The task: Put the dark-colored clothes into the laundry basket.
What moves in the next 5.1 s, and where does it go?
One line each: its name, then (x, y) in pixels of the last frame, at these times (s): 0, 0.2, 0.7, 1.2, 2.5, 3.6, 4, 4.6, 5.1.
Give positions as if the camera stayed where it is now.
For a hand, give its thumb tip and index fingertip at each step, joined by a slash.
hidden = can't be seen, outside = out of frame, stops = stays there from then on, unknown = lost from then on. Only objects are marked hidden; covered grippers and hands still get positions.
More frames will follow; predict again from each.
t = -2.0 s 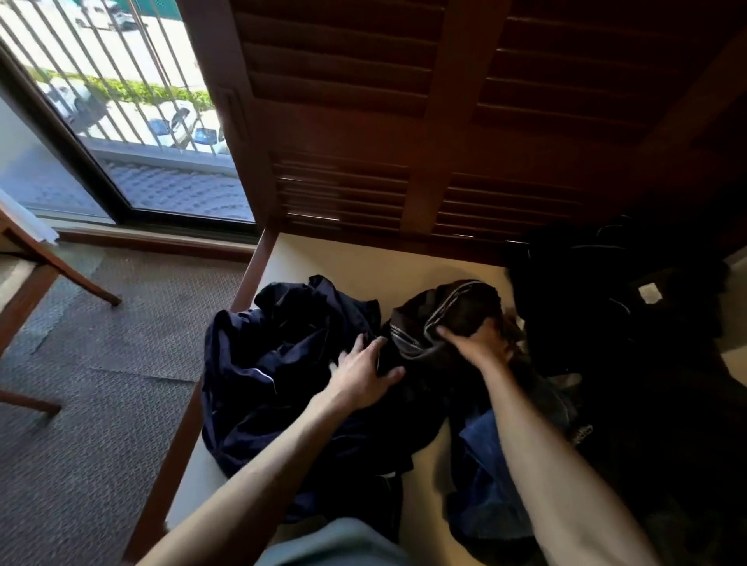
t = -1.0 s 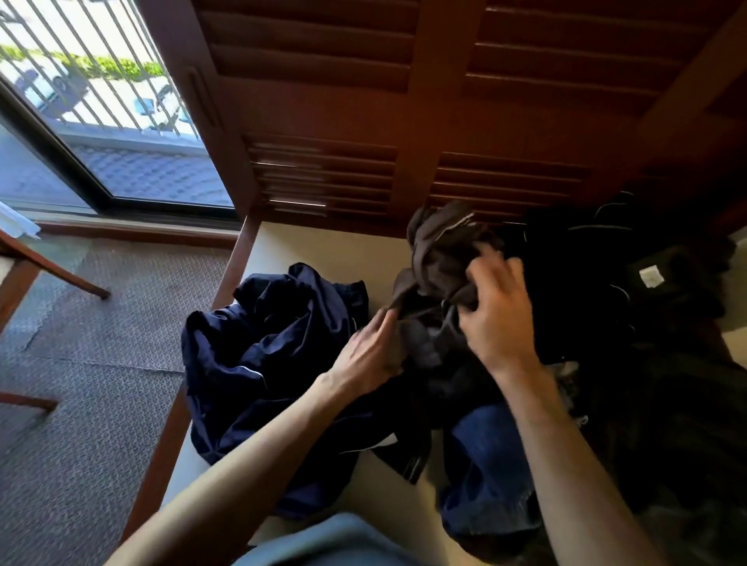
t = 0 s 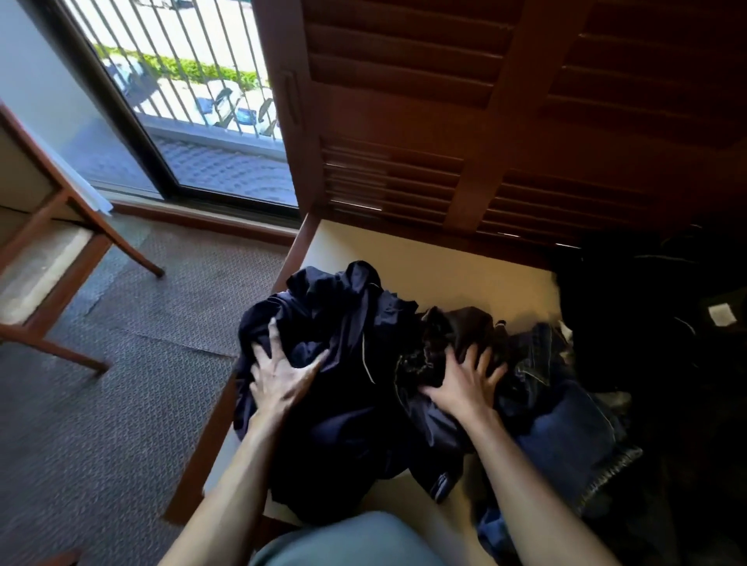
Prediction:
navy track pants with white piping: (333, 373) (325, 378) (310, 343) (321, 350) (323, 347) (480, 501) outside outside hidden
dark gray shorts with white stripes: (441, 379) (435, 367) (435, 367) (435, 367) (435, 361) outside hidden hidden outside
left hand: (328, 350)/(273, 322) (309, 361)/(266, 339) (275, 274)/(312, 283) (309, 360)/(310, 374) (405, 335)/(387, 329) outside unknown
right hand: (419, 387)/(451, 344) (389, 322)/(410, 288) (329, 313)/(319, 287) (325, 433)/(326, 396) (415, 346)/(425, 339) outside unknown

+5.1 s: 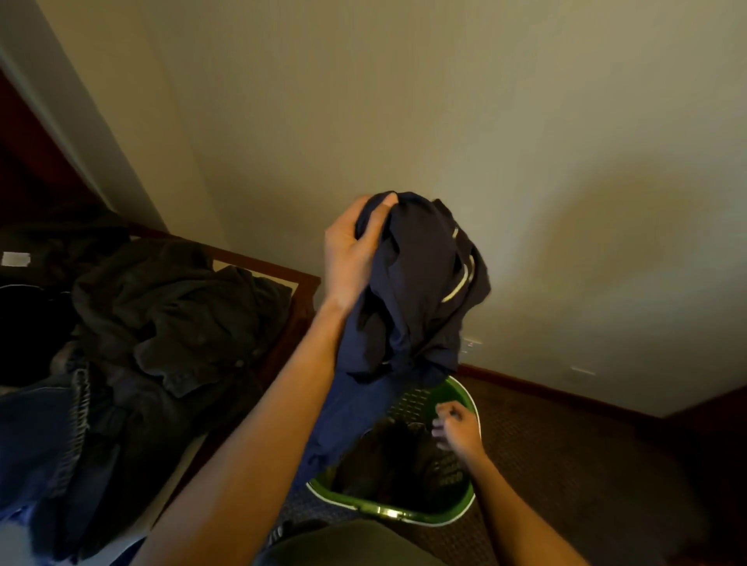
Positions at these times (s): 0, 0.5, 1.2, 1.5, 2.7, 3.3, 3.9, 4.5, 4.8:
navy track pants with white piping: (403, 309) (400, 408) (356, 461) (356, 461) (347, 462) (372, 416) (353, 438) (353, 438) hidden
left hand: (381, 206)/(393, 202) (415, 345)/(412, 338) (316, 465)/(322, 467) (285, 512)/(286, 505) (321, 440)/(314, 435) (363, 357)/(355, 355) (307, 416)/(305, 414) (98, 429)/(84, 411) (56, 447)/(32, 432)
right hand: (440, 409)/(434, 414) (465, 434)/(459, 437) (402, 461)/(397, 470) (354, 477)/(354, 481) (377, 440)/(375, 444) (425, 370)/(422, 371) (374, 421)/(367, 420) (151, 416)/(146, 414) (90, 429)/(88, 422)

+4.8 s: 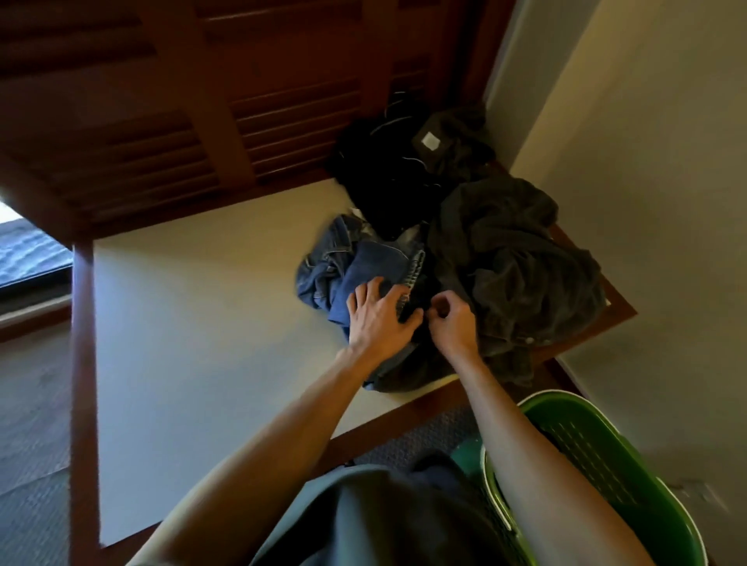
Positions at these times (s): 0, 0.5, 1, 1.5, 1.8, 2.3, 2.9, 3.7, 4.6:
blue jeans: (362, 280) (371, 289) (351, 295) (261, 324) (252, 323) (251, 327) (231, 317) (231, 317) (248, 313)
dark gray jeans with brown patch: (514, 268) (514, 268) (514, 260) (486, 274) (458, 284) (438, 297) (402, 297) (360, 275) (346, 277)
left hand: (420, 312)/(406, 286) (417, 296)/(387, 255) (372, 284)/(337, 258) (253, 351)/(248, 299) (248, 350)/(248, 299) (287, 327)/(263, 289) (388, 237)/(356, 246) (304, 244)/(329, 267) (261, 288)/(203, 280)
right hand: (431, 312)/(430, 305) (434, 269)/(458, 233) (450, 263)/(448, 245) (411, 291)/(402, 284) (369, 290)/(364, 285) (406, 262)/(432, 244) (433, 260)/(444, 264) (392, 299)/(399, 272) (311, 275)/(349, 233)

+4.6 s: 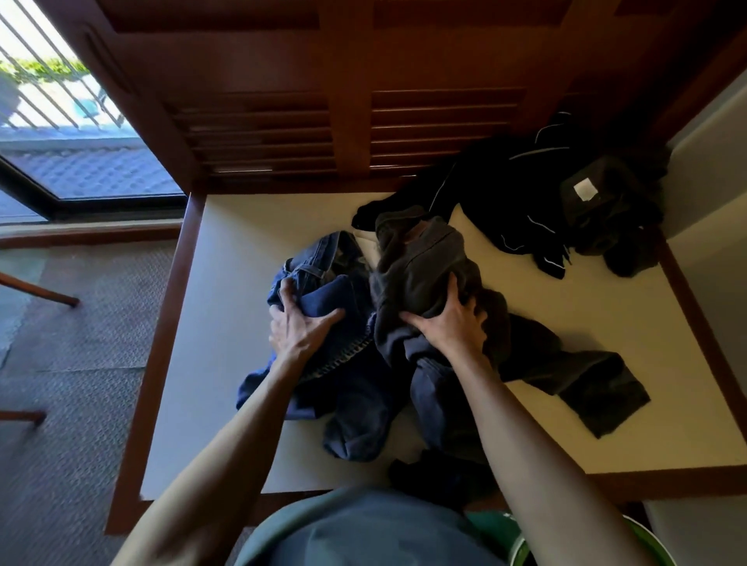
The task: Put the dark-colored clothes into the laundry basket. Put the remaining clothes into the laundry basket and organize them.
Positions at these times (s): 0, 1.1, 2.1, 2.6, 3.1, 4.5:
blue jeans: (327, 338) (439, 389) outside outside outside outside
dark gray jeans with brown patch: (438, 327) (563, 391) outside outside outside hidden
left hand: (345, 310)/(292, 280) (464, 344)/(445, 273) outside outside outside (643, 497)/(635, 475)
right hand: (401, 312)/(455, 274) (562, 374)/(577, 362) outside outside outside outside

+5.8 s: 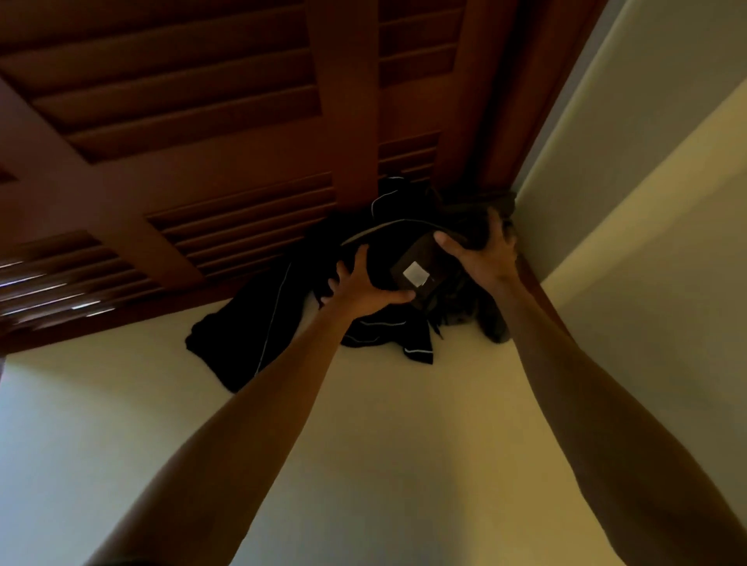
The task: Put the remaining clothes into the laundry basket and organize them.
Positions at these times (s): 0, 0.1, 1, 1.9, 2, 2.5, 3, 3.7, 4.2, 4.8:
black track pants with white piping: (333, 280) (336, 281) (242, 439) (180, 516) (175, 524) (187, 521) (183, 535) (190, 526) (188, 527) (190, 477)
gray drawstring garment with white label: (461, 274) (461, 266) (374, 433) (397, 512) (408, 506) (404, 502) (413, 484) (411, 515) (402, 497) (378, 537)
left hand: (414, 295)/(364, 243) (418, 318)/(377, 260) (264, 545)/(258, 470) (265, 526)/(244, 473) (318, 514)/(303, 434) (401, 522)/(375, 435) (297, 517)/(301, 486) (404, 480)/(410, 439) (198, 553)/(183, 511) (88, 481)/(160, 454)
right hand: (438, 236)/(489, 210) (425, 243)/(463, 224) (318, 486)/(340, 442) outside/(442, 469) outside/(460, 471) (414, 549)/(448, 468) (380, 471)/(418, 418) (439, 506)/(483, 479) (363, 471)/(414, 433) (163, 487)/(198, 425)

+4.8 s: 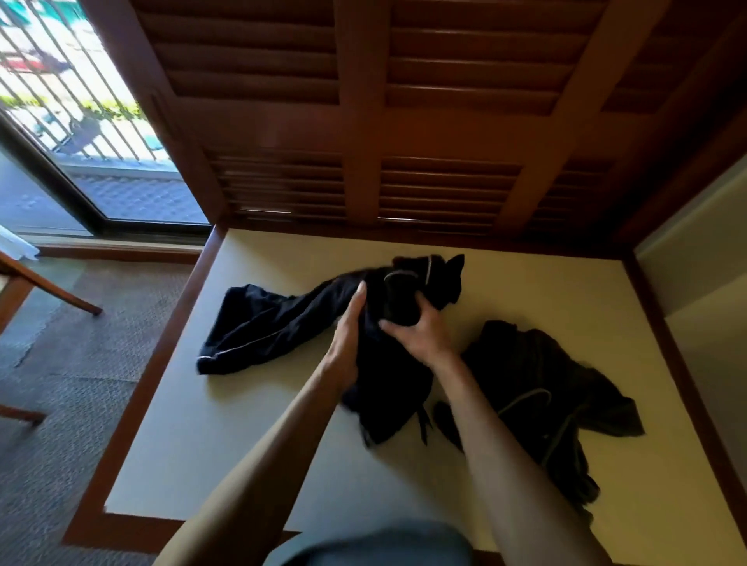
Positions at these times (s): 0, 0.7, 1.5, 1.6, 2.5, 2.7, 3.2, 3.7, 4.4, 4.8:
black track pants with white piping: (379, 333) (381, 343) (386, 367) (384, 367) (372, 353) (364, 339) (337, 339) (410, 425) outside outside
gray drawstring garment with white label: (539, 403) (539, 403) (539, 403) (539, 403) (555, 404) (543, 400) (509, 396) (532, 564) outside outside
left hand: (367, 286)/(391, 297) (367, 342)/(354, 346) (380, 370)/(386, 335) (386, 357)/(383, 327) (440, 413)/(441, 359) (429, 395)/(423, 338) (385, 370)/(384, 341) (512, 488)/(509, 443) unknown
right hand: (379, 322)/(400, 297) (380, 379)/(388, 349) (404, 352)/(424, 351) (413, 352)/(424, 358) (468, 413)/(523, 360) (463, 413)/(505, 354) (461, 374)/(483, 351) (538, 525)/(581, 510) unknown

